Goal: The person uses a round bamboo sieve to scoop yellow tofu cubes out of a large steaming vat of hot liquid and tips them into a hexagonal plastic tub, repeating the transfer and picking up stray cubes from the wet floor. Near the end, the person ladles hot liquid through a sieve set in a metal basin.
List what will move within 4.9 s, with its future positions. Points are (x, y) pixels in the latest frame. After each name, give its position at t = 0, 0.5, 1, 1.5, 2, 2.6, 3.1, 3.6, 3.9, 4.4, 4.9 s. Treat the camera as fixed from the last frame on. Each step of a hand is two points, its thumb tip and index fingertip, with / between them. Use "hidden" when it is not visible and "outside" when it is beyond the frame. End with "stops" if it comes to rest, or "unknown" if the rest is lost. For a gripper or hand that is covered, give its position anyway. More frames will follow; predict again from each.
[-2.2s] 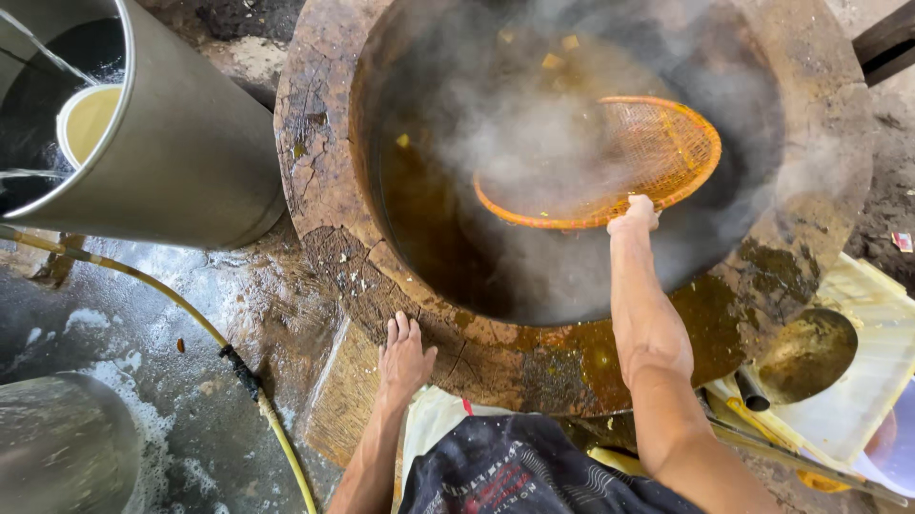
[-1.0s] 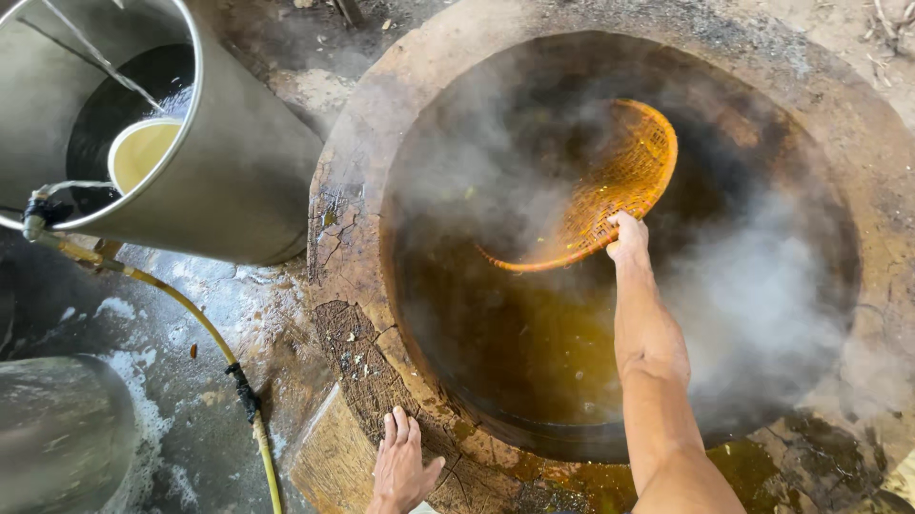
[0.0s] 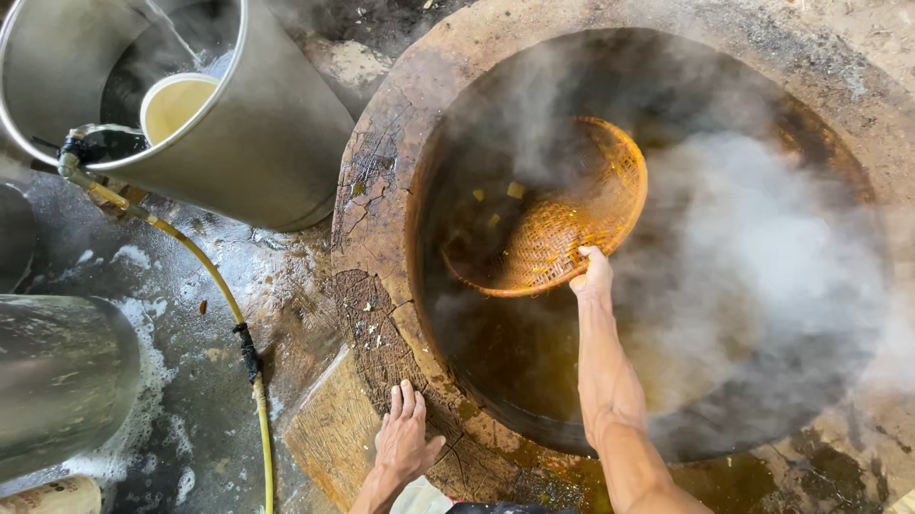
round bamboo sieve: (548, 208) (549, 215) (588, 260) (688, 308) (628, 215) (591, 190) (579, 198) (617, 296) outside outside outside
left hand: (438, 442)/(412, 391) (439, 439)/(415, 386) (441, 435)/(419, 381) (443, 434)/(423, 380) (441, 438)/(418, 384) (441, 441)/(412, 388) (441, 436)/(417, 382) (428, 417)/(419, 375) (423, 513)/(413, 456) outside outside
right hand: (582, 242)/(585, 229) (591, 254)/(592, 240) (639, 326)/(646, 303) (720, 347)/(724, 340) (654, 231)/(664, 218) (617, 213)/(622, 202) (614, 235)/(620, 216) (664, 428)/(687, 396) outside outside outside

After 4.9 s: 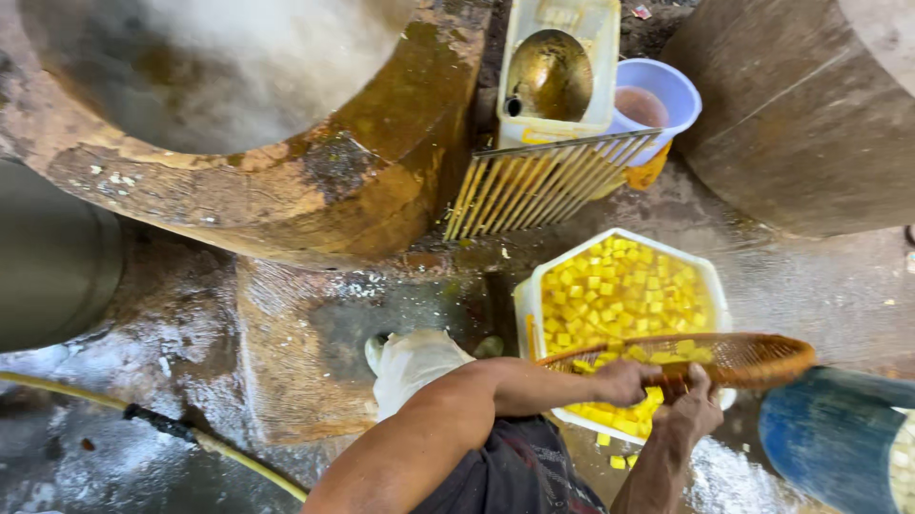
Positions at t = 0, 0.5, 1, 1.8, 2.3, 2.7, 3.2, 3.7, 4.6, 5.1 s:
round bamboo sieve: (675, 361) (690, 336) (701, 178) (417, 10) outside outside outside outside (613, 234) (595, 395)
left hand: (648, 391)/(655, 377) (662, 321)/(666, 323) (662, 277)/(693, 260) (206, 160)/(174, 143) (196, 164)/(155, 160) (197, 172)/(157, 167) (196, 175)/(154, 167) (192, 170)/(148, 164) (322, 179)/(292, 144) (530, 412)/(563, 409)
right hand: (699, 367)/(708, 361) (715, 375)/(733, 357) (733, 299)/(760, 256) (482, 59)/(488, 48) outside outside outside outside (656, 353)/(660, 347) (634, 445)/(642, 451)

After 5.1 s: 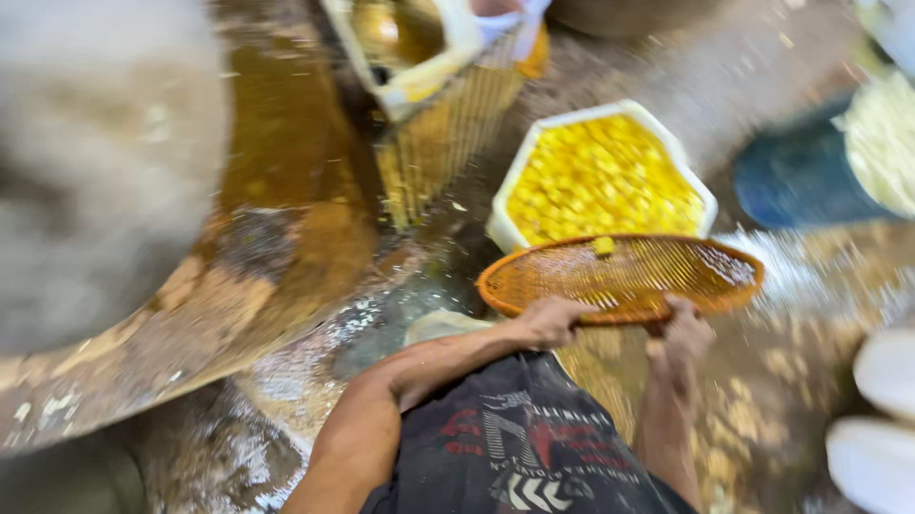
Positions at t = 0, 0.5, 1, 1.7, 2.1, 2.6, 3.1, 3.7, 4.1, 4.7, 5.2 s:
round bamboo sieve: (620, 280) (660, 222) (736, 90) outside (478, 28) hidden hidden hidden hidden hidden hidden
yellow tofu cube: hidden hidden hidden hidden (664, 312) (664, 312) (664, 312) (664, 312) (664, 312) (661, 313) (695, 291)
left hand: (579, 331)/(604, 310) (607, 237)/(612, 228) (642, 174)/(652, 155) (448, 67)/(449, 69) (492, 148)/(495, 116) (604, 372)/(604, 361) (620, 363)/(610, 351) (686, 356)/(676, 346) (671, 367)/(664, 355) (682, 374)/(683, 359) (687, 382)/(685, 371)
right hand: (676, 296)/(684, 297) (741, 294)/(747, 278) (726, 298)/(728, 284) (647, 285)/(645, 275) (600, 420)/(601, 416) outside outside (740, 395)/(734, 389) (688, 341)/(688, 337) (660, 313)/(661, 304) (704, 295)/(701, 286)

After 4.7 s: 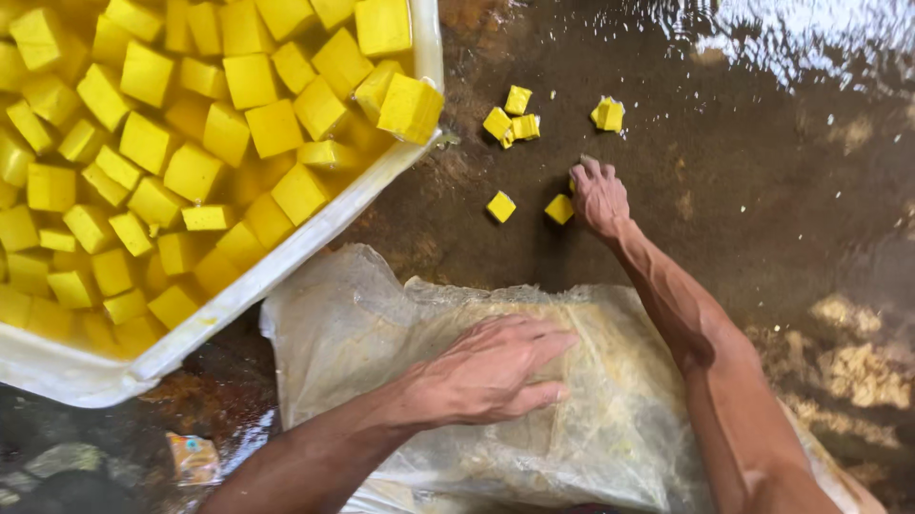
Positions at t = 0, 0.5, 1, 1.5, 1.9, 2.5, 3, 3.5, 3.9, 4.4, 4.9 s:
yellow tofu cube: (576, 181) (595, 94) (497, 73) (325, 37) hidden hidden hidden hidden hidden hidden hidden
yellow tofu cube: (410, 109) (410, 109) (402, 110) (357, 40) hidden hidden hidden hidden hidden hidden hidden
yellow tofu cube: (559, 208) (559, 208) (559, 208) (559, 208) (559, 208) (586, 153) hidden hidden hidden hidden hidden
yellow tofu cube: (500, 207) (500, 207) (500, 207) (500, 207) (500, 207) (500, 207) (500, 207) (590, 135) hidden hidden hidden
left hand: (562, 396)/(573, 333) (594, 407)/(600, 356) (608, 382)/(596, 346) (604, 389)/(594, 350) (575, 439)/(570, 398) (587, 419)/(578, 382) (589, 428)/(581, 392) (582, 435)/(574, 394) (590, 411)/(578, 377) (567, 398)/(566, 359) (573, 397)/(571, 356)
right hand: (572, 183)/(568, 163) (612, 95)/(612, 72) (461, 92)/(368, 68) (417, 48)/(402, 20) (552, 143)/(561, 115) (584, 147)/(588, 138) (494, 182)/(502, 159) (588, 132)/(597, 126) (511, 14)/(503, 1) (490, 131)/(489, 91) (496, 146)/(495, 104)

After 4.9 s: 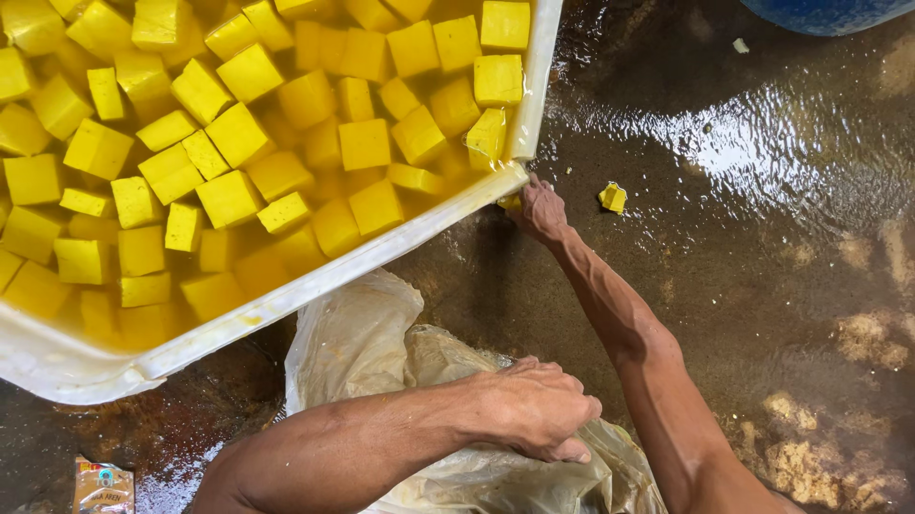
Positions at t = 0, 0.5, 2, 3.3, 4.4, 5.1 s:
clump of broken yellow tofu pieces: (512, 203) (518, 229) hidden outside hidden hidden
left hand: (582, 465)/(575, 423) (580, 467)/(572, 425) (577, 461)/(575, 418) (687, 410)/(655, 387) unknown
right hand: (506, 209)/(513, 172) (515, 229)/(522, 213) (600, 156)/(638, 121) (813, 490)/(786, 480) unknown

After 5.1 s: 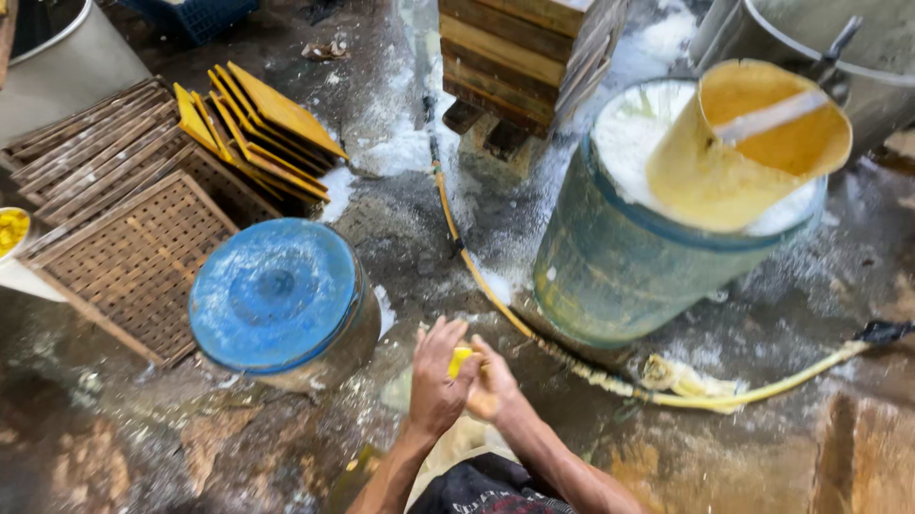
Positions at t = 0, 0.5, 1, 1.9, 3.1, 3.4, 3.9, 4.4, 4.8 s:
large metal ladle: (822, 71) (822, 71) (822, 71) (822, 71) (822, 71) (822, 71) (849, 87) outside (854, 89)
left hand: (474, 357)/(461, 326) (373, 291)/(367, 299) (343, 159)/(338, 165) (501, 32)/(492, 50) outside outside (734, 4)/(730, 5) outside outside

